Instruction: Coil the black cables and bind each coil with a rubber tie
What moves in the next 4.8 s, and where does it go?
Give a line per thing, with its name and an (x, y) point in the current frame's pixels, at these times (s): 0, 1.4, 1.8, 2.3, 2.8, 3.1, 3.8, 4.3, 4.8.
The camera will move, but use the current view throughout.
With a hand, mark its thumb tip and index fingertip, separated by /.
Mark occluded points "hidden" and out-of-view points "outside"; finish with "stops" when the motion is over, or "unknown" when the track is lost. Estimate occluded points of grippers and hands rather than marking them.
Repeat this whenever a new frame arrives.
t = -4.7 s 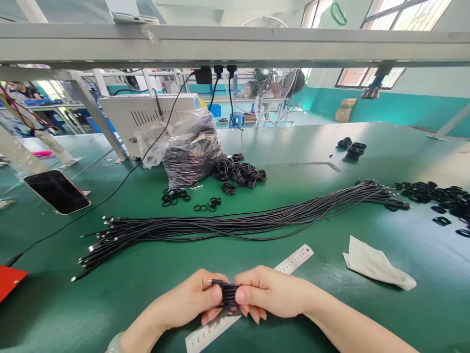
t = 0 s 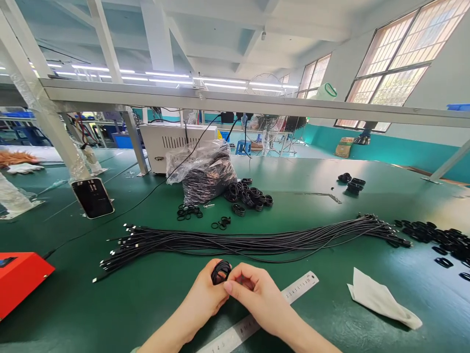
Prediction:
black cable coil: (221, 273) (226, 279) (229, 274) (225, 271) (230, 276) (227, 277) (233, 275) stops
black rubber tie: (224, 276) (225, 280) (226, 280) (229, 281) (231, 283) (228, 281) hidden hidden hidden
left hand: (235, 282)/(229, 270) (230, 291)/(232, 260) (227, 284)/(235, 253) (232, 290)/(232, 256) (238, 292)/(236, 260) (234, 294)/(235, 261) (241, 297)/(239, 260) (242, 298)/(243, 264) (241, 294)/(240, 264)
right hand: (224, 282)/(231, 289) (226, 279)/(233, 278) (226, 277)/(235, 267) (230, 289)/(233, 281) (237, 278)/(244, 270) (237, 273)/(240, 268) (231, 281)/(245, 287) (234, 285)/(249, 291) (236, 272)/(244, 289)

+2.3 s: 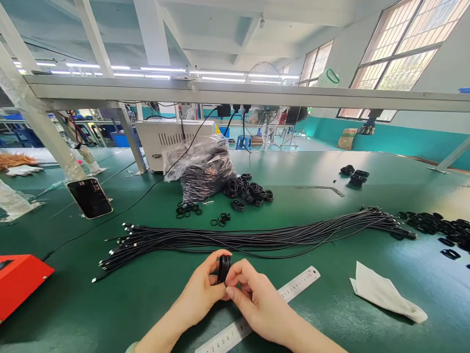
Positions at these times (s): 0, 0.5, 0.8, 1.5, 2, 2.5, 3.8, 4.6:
black cable coil: (224, 269) (229, 273) (226, 275) (232, 273) (236, 277) stops
left hand: (232, 286)/(231, 253) (237, 289)/(235, 257) (233, 291)/(234, 258) (240, 294)/(239, 257) (242, 296)/(242, 261) (241, 291)/(240, 261) (231, 279)/(238, 256) (242, 299)/(240, 259)
right hand: (229, 286)/(233, 278) (236, 276)/(243, 267) (236, 270)/(240, 265) (230, 279)/(244, 284) (233, 282)/(249, 288) (235, 270)/(244, 286) (229, 303)/(230, 249) (233, 285)/(246, 283)

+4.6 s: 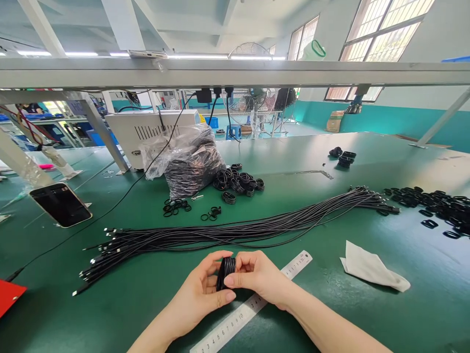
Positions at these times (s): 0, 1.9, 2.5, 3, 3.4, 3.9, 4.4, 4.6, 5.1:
left hand: (235, 294)/(232, 253) (235, 304)/(236, 261) (237, 294)/(231, 250) (238, 295)/(233, 252) (239, 297)/(235, 252) (237, 289)/(235, 255) (233, 291)/(230, 252) (235, 293)/(233, 256) (236, 295)/(234, 252)
right hand: (225, 281)/(239, 276) (223, 279)/(234, 289) (225, 287)/(237, 279) (225, 283)/(238, 282) (226, 270)/(240, 278) (228, 284)/(239, 285) (234, 274)/(240, 281) (232, 279)/(238, 287) (227, 269)/(237, 276)

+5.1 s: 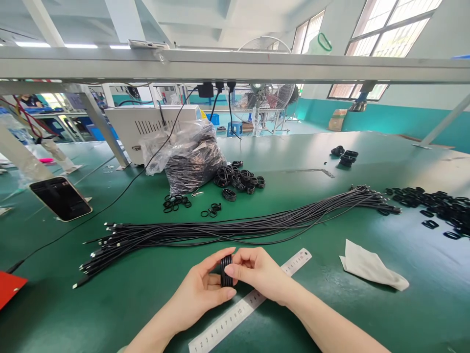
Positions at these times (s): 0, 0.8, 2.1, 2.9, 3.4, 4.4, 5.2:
black cable coil: (227, 272) (223, 269) (221, 269) (225, 261) (225, 260) (219, 260) (219, 263)
left hand: (235, 291)/(233, 248) (235, 286)/(232, 252) (227, 280)/(231, 249) (225, 265)/(222, 240) (231, 274)/(225, 242) (224, 261)/(220, 241) (225, 267)/(224, 244)
right hand: (226, 265)/(235, 272) (224, 281)/(231, 286) (221, 303)/(225, 241) (222, 288)/(227, 245) (228, 261)/(234, 268) (220, 287)/(229, 276) (215, 291)/(231, 290)

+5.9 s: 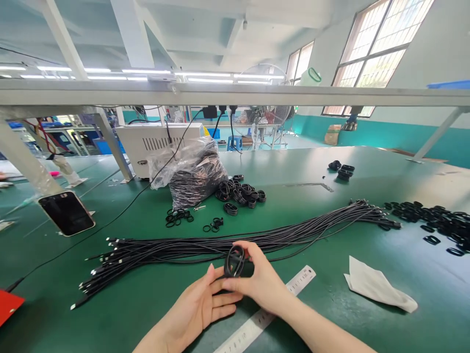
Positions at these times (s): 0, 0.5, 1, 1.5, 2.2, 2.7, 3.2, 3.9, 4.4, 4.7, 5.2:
black cable coil: (236, 263) (230, 207) (235, 196) hidden hidden hidden hidden hidden hidden hidden hidden
black cable with silver plugs: hidden hidden hidden hidden (221, 255) (217, 265) (266, 283) (202, 294) (206, 299) (196, 302) (184, 284)
left hand: (215, 263)/(233, 265) (206, 260)/(210, 251) (208, 263)/(208, 255) (182, 249)/(183, 238) (226, 293)/(236, 295) (229, 331)/(250, 290) (193, 305)/(207, 246) (209, 293)/(219, 253) (228, 312)/(242, 291) (215, 292)/(227, 294) (194, 266)/(203, 241)
right hand: (226, 281)/(234, 244) (230, 207)/(234, 199) (231, 202)/(233, 198) (230, 238)/(221, 237) (231, 240)/(219, 240) (220, 249)/(214, 251) (211, 294)/(208, 299) (215, 297)/(216, 303) (211, 284)/(210, 285) (205, 269)/(202, 278) (200, 306)/(200, 319)

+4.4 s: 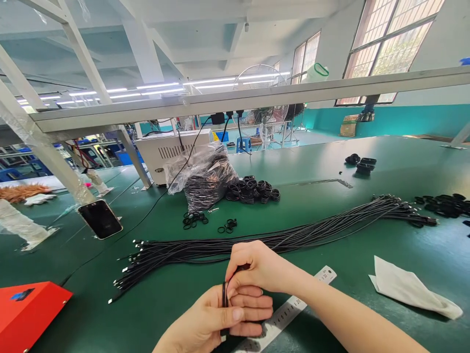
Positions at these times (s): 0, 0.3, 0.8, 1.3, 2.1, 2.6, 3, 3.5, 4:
black cable with silver plugs: (225, 297) (216, 300) (204, 283) (225, 309) (204, 282) (210, 303) (191, 271) (217, 305) (202, 272)
left hand: (247, 311)/(260, 290) (233, 291)/(245, 292) (212, 266)/(219, 242) (231, 270)/(254, 280) (209, 257)/(217, 244) (218, 268)/(237, 268) (190, 247)/(197, 233) (224, 271)/(238, 286) (203, 248)/(212, 236)
right hand: (229, 283)/(228, 284) (222, 268)/(220, 278) (220, 304)/(221, 317) (238, 272)/(238, 275) (230, 312)/(236, 320) (230, 257)/(229, 262) (236, 307)/(235, 308) (234, 252)/(237, 253) (230, 290)/(231, 299)

